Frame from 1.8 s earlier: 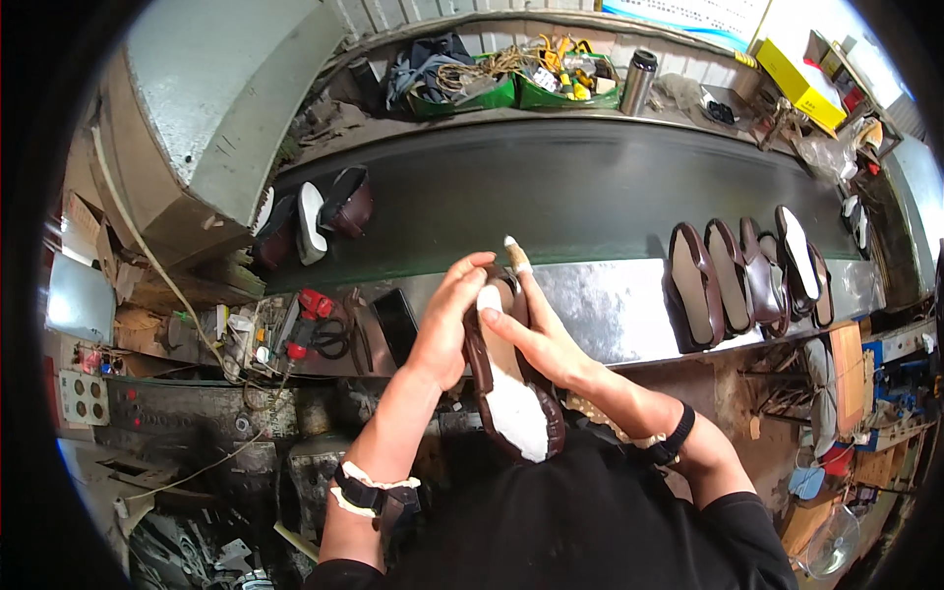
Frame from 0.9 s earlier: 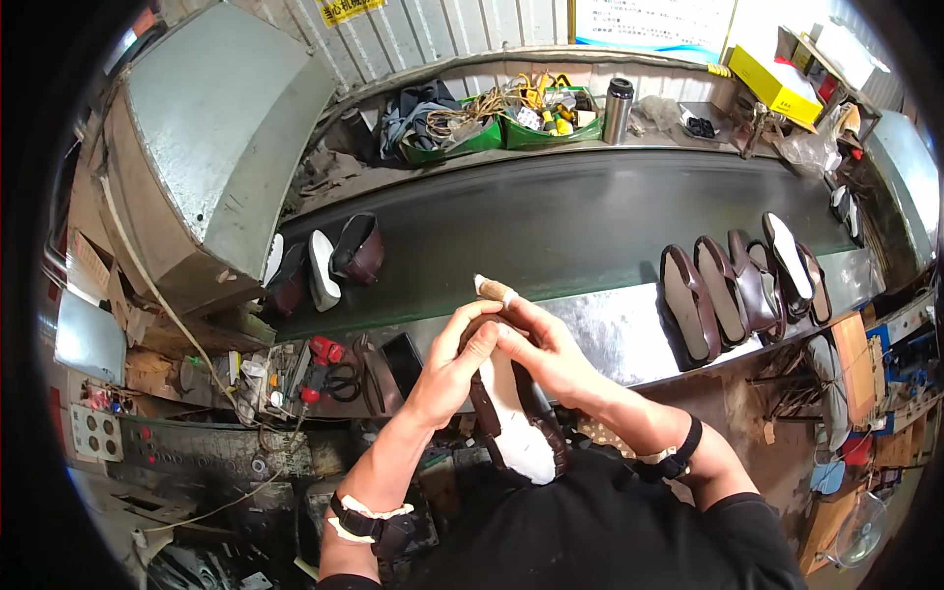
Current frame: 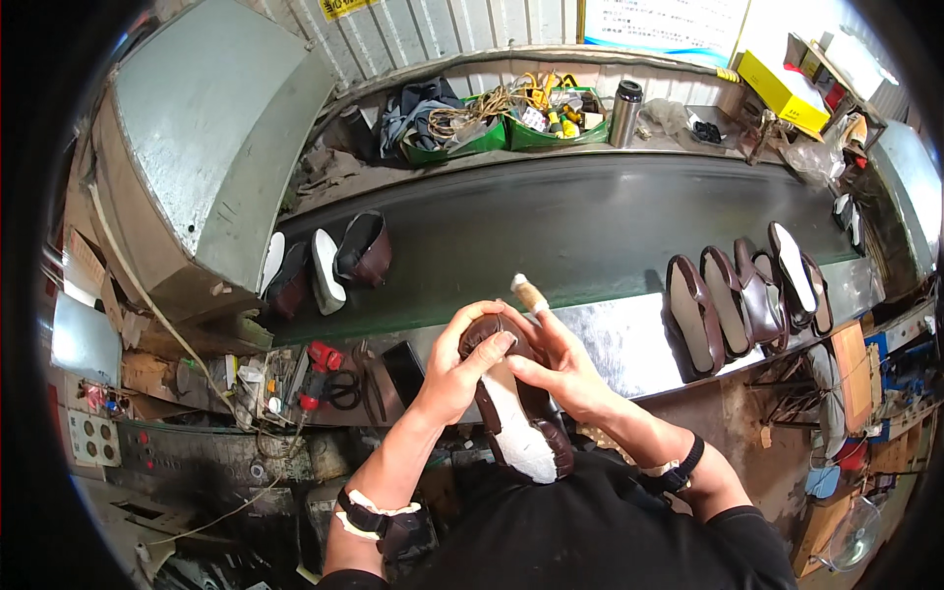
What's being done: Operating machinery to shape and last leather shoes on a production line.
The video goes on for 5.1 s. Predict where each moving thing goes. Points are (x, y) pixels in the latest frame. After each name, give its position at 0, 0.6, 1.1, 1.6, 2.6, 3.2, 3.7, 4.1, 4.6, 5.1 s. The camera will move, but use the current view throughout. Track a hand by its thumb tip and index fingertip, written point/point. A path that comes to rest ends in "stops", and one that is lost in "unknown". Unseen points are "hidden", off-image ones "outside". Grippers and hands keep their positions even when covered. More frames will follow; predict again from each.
brown leather shoe on a green last: (513, 398) (582, 265) (634, 239) stops
brown leather shoe upper: (364, 249) (356, 247) (476, 309) (564, 321) (517, 359) (554, 395) (526, 437) (395, 563) outside outside
green shoe last with white insole: (326, 271) (326, 271) (334, 256) (393, 282) (546, 398) (588, 428) (565, 490) outside outside outside
left hand: (504, 338)/(501, 312) (408, 268)/(381, 235) (359, 287)/(327, 273) (412, 320)/(418, 294) (481, 316)/(475, 315) (531, 343)/(505, 350) (462, 392)/(450, 398) outside/(309, 589) outside outside
right hand: (515, 366)/(526, 293) (576, 273)/(604, 241) (524, 309)/(544, 303) (615, 349)/(610, 334) (553, 431)/(559, 403) (588, 452)/(593, 408) (535, 410)/(527, 390) (373, 570)/(365, 557) outside outside

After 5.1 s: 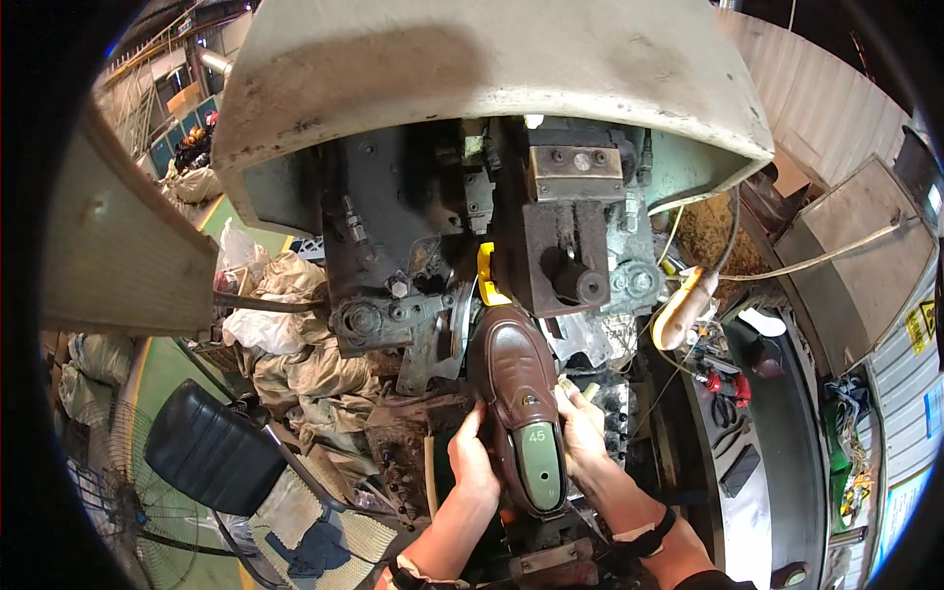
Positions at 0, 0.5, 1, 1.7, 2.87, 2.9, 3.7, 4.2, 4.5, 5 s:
brown leather shoe upper: (761, 354) (761, 354) (761, 354) (761, 354) (761, 354) (761, 354) (748, 473) (760, 506) (769, 551) (776, 563)
green shoe last with white insole: (761, 322) (761, 322) (761, 322) (761, 322) (761, 322) (761, 322) (761, 322) (751, 346) (795, 419) (772, 525)
left hand: (476, 403)/(495, 399) (473, 408)/(492, 405) (474, 408)/(491, 407) (413, 463)/(406, 455) (735, 483)/(736, 473) (739, 479)/(739, 469) (781, 379)/(784, 365) (736, 362)/(740, 330) (764, 424)/(782, 421) (719, 584)/(724, 581)
right hand: (554, 389)/(559, 382) (549, 390)/(550, 377) (547, 388)/(550, 382) (679, 456)/(678, 448) (731, 567)/(730, 562) (731, 567)/(731, 561) (785, 499)/(777, 508) (787, 522)/(781, 520) (768, 582)/(763, 571) outside

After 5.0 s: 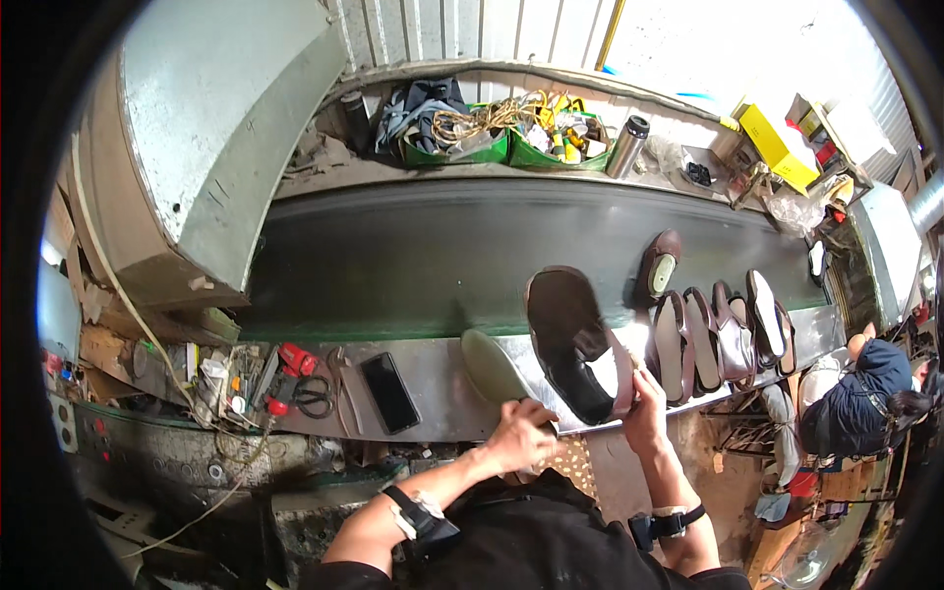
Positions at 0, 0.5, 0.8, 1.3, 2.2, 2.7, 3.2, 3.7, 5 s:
brown leather shoe upper: (580, 345) (506, 374) (511, 402) (510, 417) outside outside outside outside outside
green shoe last with white insole: (497, 375) (540, 421) (550, 440) (555, 450) outside outside outside outside outside
left hand: (556, 454)/(557, 440) (479, 320)/(472, 323) (475, 347)/(473, 358) (488, 366)/(471, 371) outside outside outside outside outside
right hand: (636, 370)/(629, 375) (528, 444)/(573, 395) (548, 463)/(560, 417) (559, 471)/(571, 412) outside/(323, 570) outside outside outside/(270, 588) (293, 579)/(289, 553)

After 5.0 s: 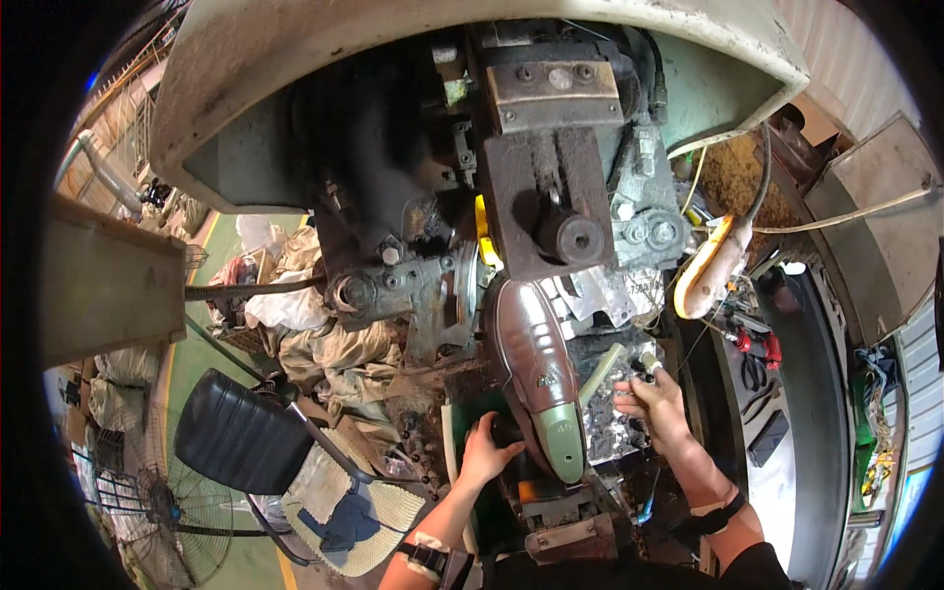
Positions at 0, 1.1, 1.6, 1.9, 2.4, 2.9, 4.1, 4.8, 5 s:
brown leather shoe upper: (504, 432) (646, 523) (795, 507) (815, 530) (828, 542) stops
green shoe last with white insole: hidden (682, 570) (797, 545) (814, 538) (833, 544) stops
brown leather shoe upper: (793, 298) (793, 298) (793, 298) (793, 298) (793, 298) (784, 411) (810, 520) (751, 485) (741, 496)
green shoe last with white insole: hidden (805, 284) (805, 284) hidden hidden hidden (833, 477) (811, 513) (802, 526)
left hand: (520, 443)/(497, 415) (516, 424)/(547, 403) (723, 486)/(723, 469) (700, 465)/(705, 450) (774, 380)/(780, 354) (805, 326)/(803, 323) (762, 525)/(769, 531) (794, 449)/(788, 448) (789, 453)/(781, 452)
right hand: (638, 380)/(643, 367) (641, 581)/(704, 520) (802, 521)/(803, 511) (825, 548)/(820, 554) (777, 525)/(779, 518) (813, 456)/(804, 462) (792, 564)/(789, 551) (741, 537)/(765, 535) (737, 535)/(773, 543)

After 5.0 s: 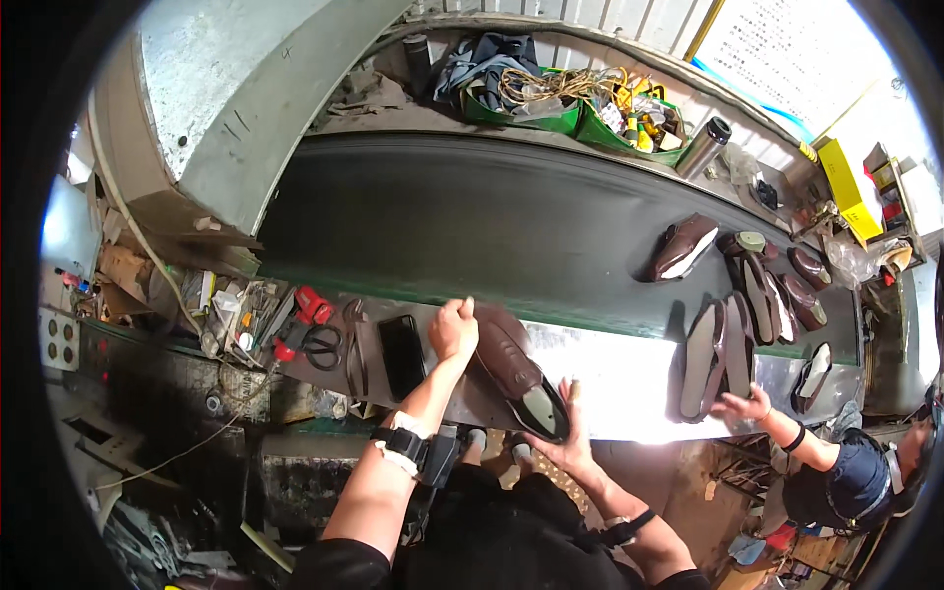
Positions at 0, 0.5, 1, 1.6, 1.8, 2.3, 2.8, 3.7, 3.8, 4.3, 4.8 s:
brown leather shoe upper: (509, 363) (524, 400) (503, 434) (325, 540) (301, 548) (258, 548) (257, 541) (261, 550) (259, 551) (256, 559) (254, 565)
green shoe last with white insole: (543, 412) (567, 442) (533, 523) outside outside outside outside outside stops
left hand: (470, 300)/(466, 307) (510, 341)/(481, 335) (452, 384)/(437, 391) (240, 586)/outside outside outside outside outside/(260, 587) outside/(255, 586) outside outside
right hand: (527, 436)/(584, 382) (551, 463)/(572, 415) (513, 416)/(508, 391) (299, 585)/(286, 546) outside/(273, 559) (243, 579)/(239, 563) (239, 562)/(242, 537) (241, 567)/(235, 545) (242, 570)/(237, 546) (246, 569)/(235, 535) (246, 575)/(239, 549)

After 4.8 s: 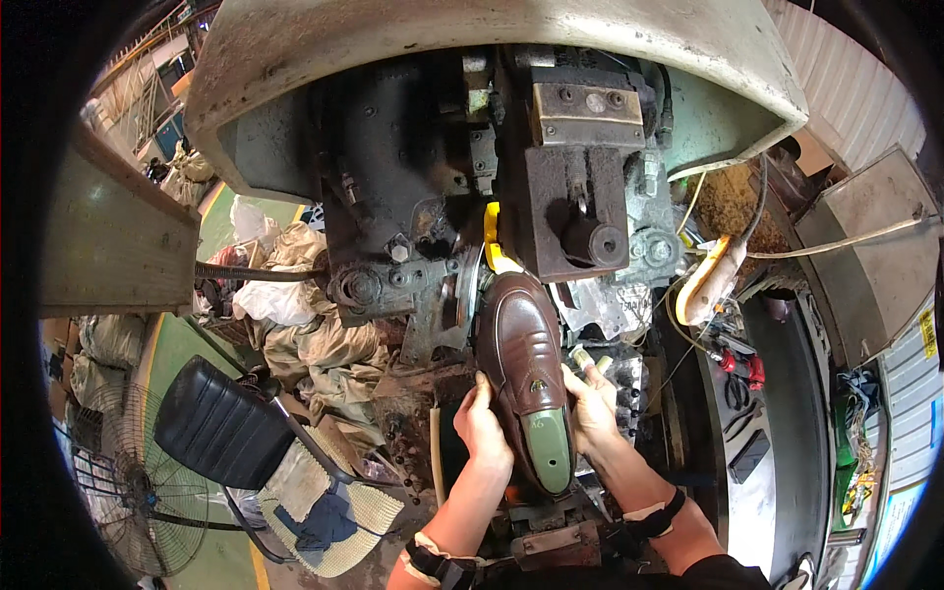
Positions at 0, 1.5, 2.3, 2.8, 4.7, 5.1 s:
brown leather shoe upper: hidden (507, 450) (504, 480) (388, 554) (816, 543) (816, 543)
left hand: (479, 375)/(494, 377) (515, 467)/(506, 437) (513, 501)/(506, 473) (323, 528)/(318, 501) (772, 444)/(777, 434) (779, 353)/(778, 345)
right hand: (562, 368)/(572, 350) (580, 370)/(558, 360) (569, 370)/(534, 378) (542, 574)/(531, 524) (731, 562)/(732, 556) (789, 513)/(786, 513)

